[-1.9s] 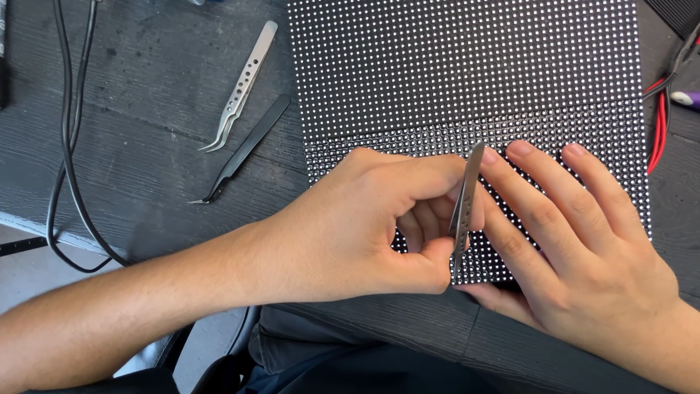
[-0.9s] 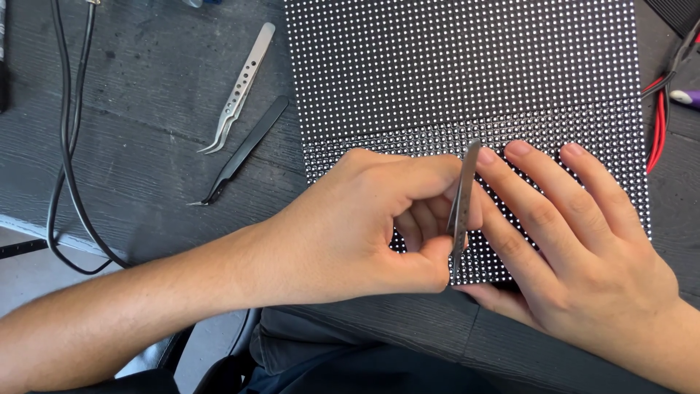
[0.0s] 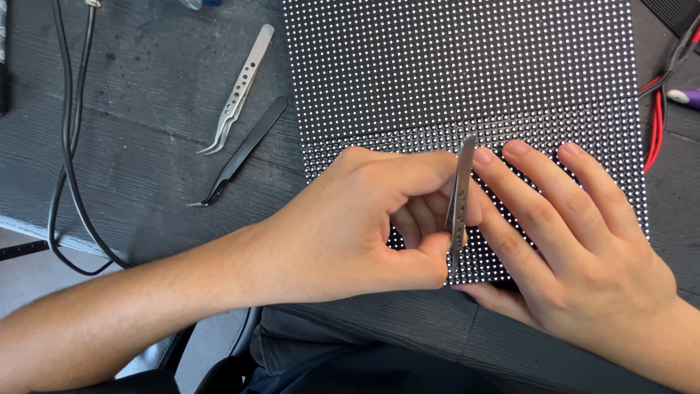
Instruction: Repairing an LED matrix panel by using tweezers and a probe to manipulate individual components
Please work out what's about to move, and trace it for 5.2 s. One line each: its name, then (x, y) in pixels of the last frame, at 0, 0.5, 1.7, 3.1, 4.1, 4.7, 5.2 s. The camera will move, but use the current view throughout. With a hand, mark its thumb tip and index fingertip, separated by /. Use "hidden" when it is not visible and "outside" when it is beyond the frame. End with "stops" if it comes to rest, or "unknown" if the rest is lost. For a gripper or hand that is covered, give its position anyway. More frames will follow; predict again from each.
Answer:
straight silver tweezers: (460, 202) (470, 206) (482, 210) (459, 171) (180, 228) outside hidden
left hand: (437, 243)/(478, 226) (439, 241)/(437, 251) (439, 244)/(429, 252) (437, 221)/(475, 199) (209, 299)/(196, 250) outside unknown
right hand: (453, 294)/(469, 187) (454, 292)/(479, 198) (452, 290)/(476, 201) (450, 296)/(474, 198) outside/(508, 349) outside unknown

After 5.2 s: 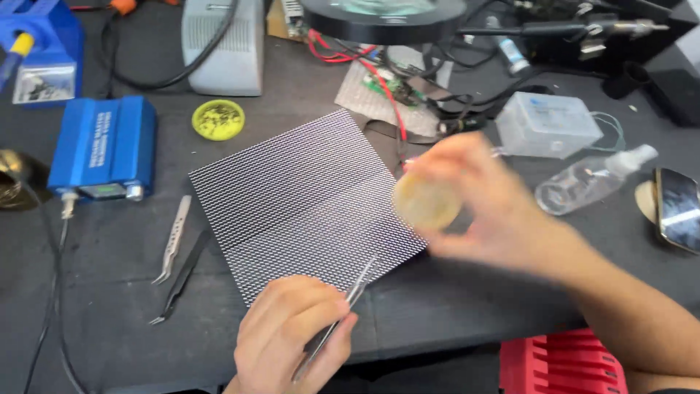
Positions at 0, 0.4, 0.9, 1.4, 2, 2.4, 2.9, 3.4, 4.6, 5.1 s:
straight silver tweezers: (335, 321) (293, 287) (307, 271) (304, 285) (281, 285) (301, 273) (313, 267) stops
round cup of yellowish flux paste: (427, 201) (325, 237) (328, 217) (332, 229) (332, 229) (335, 238) (336, 242) (337, 244) (343, 248) (344, 249)
left hand: (347, 314)/(342, 310) (300, 275)/(298, 279) (306, 270)/(310, 274) (300, 283)/(301, 289) (299, 275)/(292, 266) (305, 268)/(305, 267) (309, 267)/(311, 270) (309, 268)/(313, 268) (304, 268)/(312, 269) (302, 267)/(309, 269)
right hand: (420, 229)/(415, 166) (334, 269)/(331, 205) (343, 277)/(323, 213) (382, 220)/(388, 208) (389, 200)/(390, 154) (345, 262)/(327, 209) (345, 261)/(333, 226) stops

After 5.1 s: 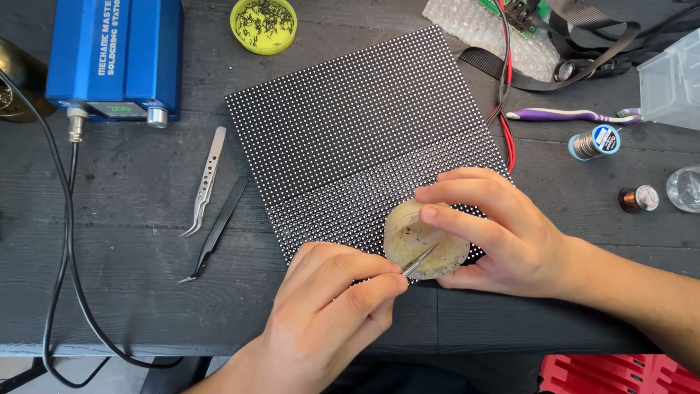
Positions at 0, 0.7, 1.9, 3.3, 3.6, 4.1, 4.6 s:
straight silver tweezers: (398, 280) (399, 285) (389, 324) (376, 336) (380, 335) (378, 321) (372, 315)
round cup of yellowish flux paste: (427, 239) (426, 240) (423, 194) stops
left hand: (385, 276)/(400, 285) (388, 279)/(402, 288) (395, 351)/(383, 345) (350, 361)/(356, 362) (338, 356)/(355, 363) (360, 333)/(375, 339) (372, 328)/(369, 330)
right hand: (429, 265)/(429, 214) (432, 271)/(430, 216) (443, 294)/(433, 271) (412, 318)/(413, 290) (424, 312)/(417, 284) (407, 308)/(408, 283) (399, 310)/(404, 287)

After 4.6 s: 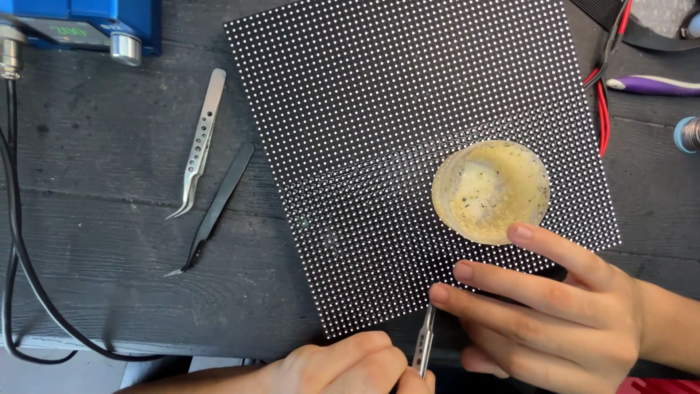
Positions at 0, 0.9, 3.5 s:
straight silver tweezers: (422, 352) (415, 368) outside
left hand: (422, 372)/(417, 372) outside unknown
right hand: (468, 363)/(469, 321) (486, 371)/(484, 326) (684, 382)/(666, 357)

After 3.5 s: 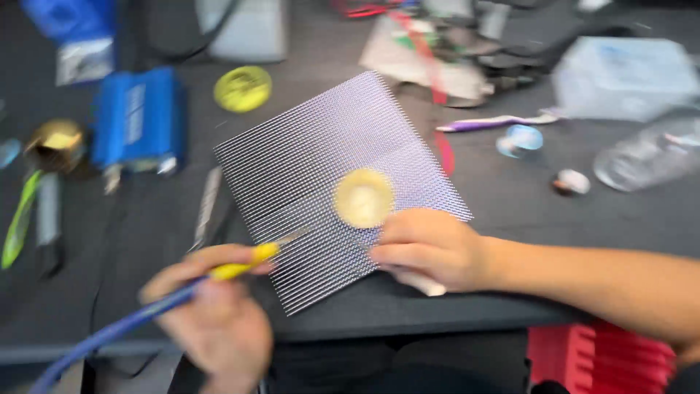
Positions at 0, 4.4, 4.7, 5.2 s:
straight silver tweezers: (410, 276) (345, 272) (351, 274) (342, 269)
yellow and blue soldering iron: (235, 267) (301, 332) (312, 339) (313, 337)
left hand: (218, 375)/(208, 354) (306, 339)/(304, 335) (319, 351)/(315, 338) (321, 349)/(317, 339)
right hand: (397, 266)/(376, 255) (333, 280)/(319, 273) (341, 282)/(325, 274) (331, 278)/(318, 268)

